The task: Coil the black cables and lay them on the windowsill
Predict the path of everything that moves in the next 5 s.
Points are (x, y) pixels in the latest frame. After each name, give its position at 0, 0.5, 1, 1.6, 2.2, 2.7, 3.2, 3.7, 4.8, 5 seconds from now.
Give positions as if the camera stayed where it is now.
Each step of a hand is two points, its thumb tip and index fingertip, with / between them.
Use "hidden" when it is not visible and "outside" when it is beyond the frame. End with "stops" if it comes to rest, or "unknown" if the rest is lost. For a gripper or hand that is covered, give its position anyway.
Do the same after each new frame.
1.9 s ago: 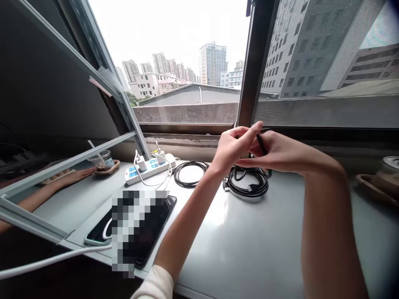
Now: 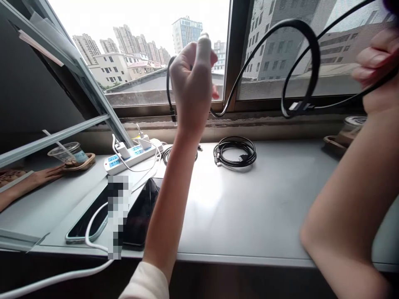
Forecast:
thick black HDMI cable: (274, 66) (276, 84) (243, 81) (273, 92) (249, 108) (276, 120) (257, 98) (269, 77) (240, 78) (259, 63)
left hand: (201, 40)/(216, 65) (170, 12)/(183, 39) unknown

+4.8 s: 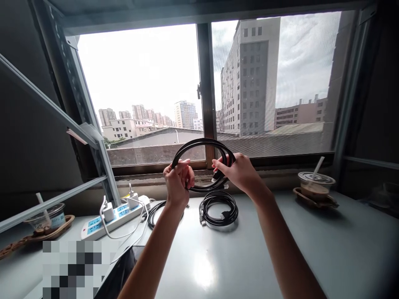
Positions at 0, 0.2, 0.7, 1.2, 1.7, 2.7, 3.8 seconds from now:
thick black HDMI cable: (203, 165) (207, 163) (212, 168) (211, 165) (210, 171) (230, 182) (220, 207)
left hand: (191, 162)/(180, 181) (193, 164)/(182, 181) (201, 166)/(189, 186) (198, 166)/(188, 189) (196, 162)/(186, 179) (219, 172)/(198, 185) (206, 202)/(205, 193)
right hand: (213, 161)/(215, 171) (215, 155)/(217, 165) (222, 162)/(229, 175) (217, 160)/(218, 173) (218, 169)/(223, 190) (235, 146)/(236, 173) (220, 189)/(221, 189)

